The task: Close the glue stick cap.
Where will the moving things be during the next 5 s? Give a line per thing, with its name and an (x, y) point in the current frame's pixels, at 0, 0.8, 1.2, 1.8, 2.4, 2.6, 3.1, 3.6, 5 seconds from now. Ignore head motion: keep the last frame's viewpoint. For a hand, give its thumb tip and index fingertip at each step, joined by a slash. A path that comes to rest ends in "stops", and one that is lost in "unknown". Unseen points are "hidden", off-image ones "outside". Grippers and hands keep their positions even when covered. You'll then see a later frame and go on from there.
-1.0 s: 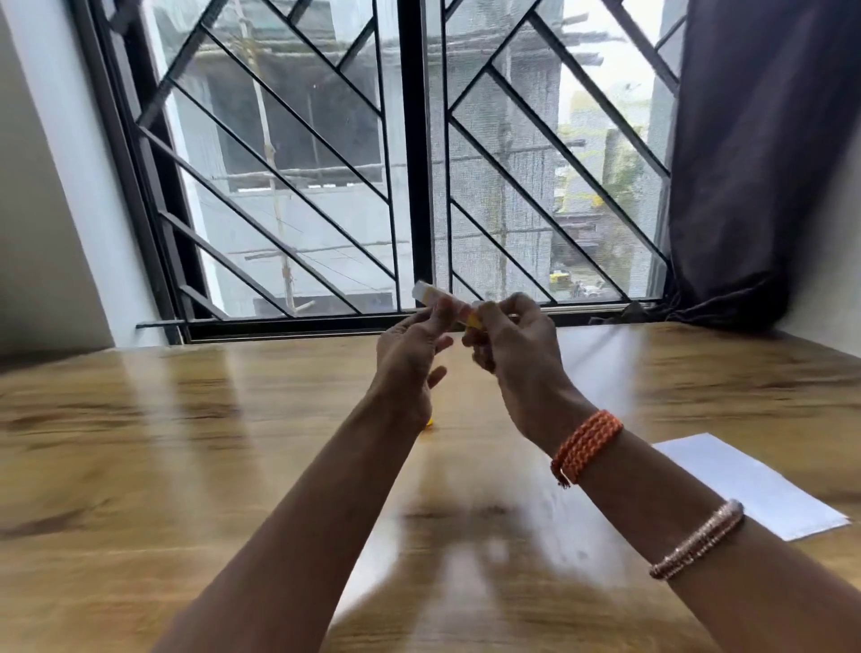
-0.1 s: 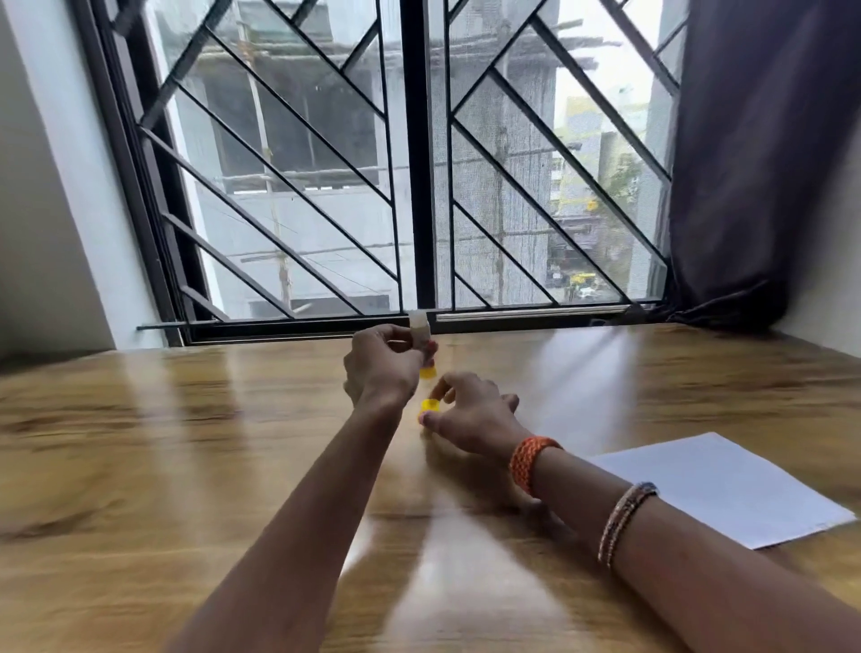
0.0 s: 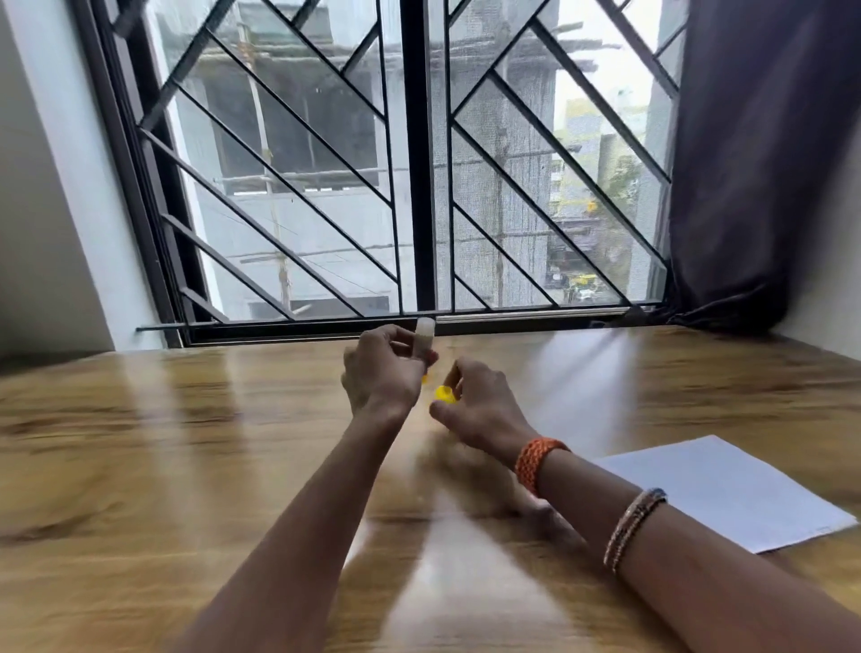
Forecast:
glue stick tube: (422, 349) (455, 372) (461, 372) (516, 408) (515, 408) (513, 407) (458, 394) (451, 365) (457, 369)
yellow glue stick cap: (444, 394) (487, 376) (493, 386) (544, 387) (544, 386) (542, 386) (462, 365) (465, 341) (462, 341)
folded white paper: (708, 494) (708, 494) (708, 494) (757, 514) (757, 530) (760, 530) (613, 434) (566, 393) (540, 383)
left hand: (441, 342)/(431, 349) (446, 371)/(460, 363) (444, 377)/(473, 362) (531, 415)/(520, 403) (528, 414)/(522, 407) (527, 414)/(519, 406) (470, 398)/(464, 389) (460, 388)/(449, 377) (473, 374)/(461, 373)
right hand: (430, 402)/(442, 389) (475, 381)/(477, 376) (480, 388)/(472, 406) (679, 413)/(699, 423) (633, 460)/(651, 430) (637, 477)/(657, 431) (578, 397)/(589, 386) (563, 382)/(578, 353) (506, 398)/(513, 361)

